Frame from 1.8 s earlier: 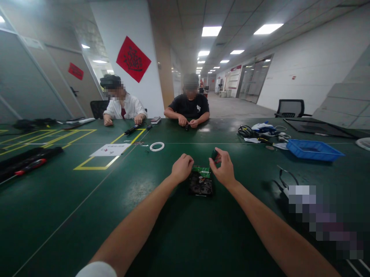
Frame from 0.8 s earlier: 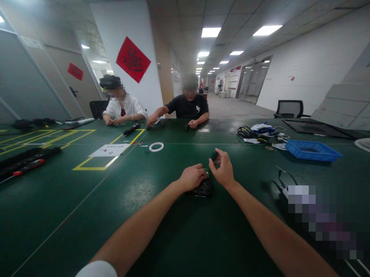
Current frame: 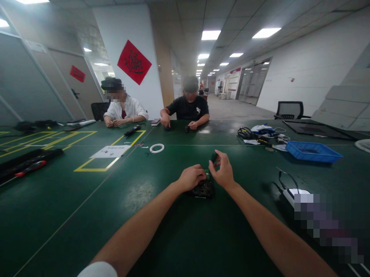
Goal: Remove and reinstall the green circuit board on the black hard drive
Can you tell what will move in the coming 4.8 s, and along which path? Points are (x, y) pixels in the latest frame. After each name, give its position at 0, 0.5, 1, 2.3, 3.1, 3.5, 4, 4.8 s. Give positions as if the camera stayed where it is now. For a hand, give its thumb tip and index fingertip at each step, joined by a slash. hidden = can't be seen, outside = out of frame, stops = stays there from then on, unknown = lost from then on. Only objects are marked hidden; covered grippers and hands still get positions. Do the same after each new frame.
left hand: (204, 176)/(206, 178) (199, 170)/(197, 164) (199, 170)/(198, 167) (196, 169)/(195, 167) (195, 167)/(192, 166) stops

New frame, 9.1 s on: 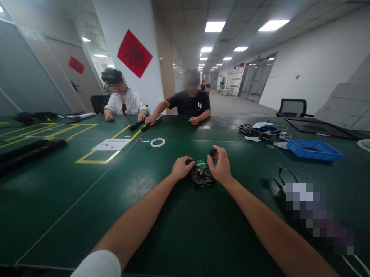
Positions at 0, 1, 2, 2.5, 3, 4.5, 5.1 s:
screwdriver with green and red handle: (213, 154) (213, 154) (214, 153) (213, 153) (214, 153) (212, 155) (223, 151)
left hand: (194, 162)/(194, 160) (194, 162)/(193, 160) (194, 162)/(193, 161) (194, 162)/(194, 160) (194, 162)/(194, 160) (194, 162)/(193, 160) (186, 160)/(187, 160)
right hand: (209, 156)/(213, 145) (211, 156)/(214, 146) (210, 156)/(215, 145) (210, 156)/(214, 146) (211, 156)/(215, 146) (209, 157)/(213, 145) (220, 151)/(224, 141)

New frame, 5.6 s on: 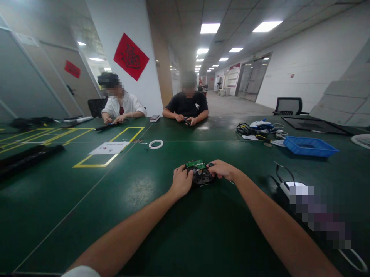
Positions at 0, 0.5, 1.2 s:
black hard drive with green circuit board: (200, 174) (194, 167) (188, 164)
screwdriver with green and red handle: (219, 171) (212, 170) (208, 171)
right hand: (210, 172)/(208, 170) (203, 165)/(203, 162) (198, 163)/(199, 160)

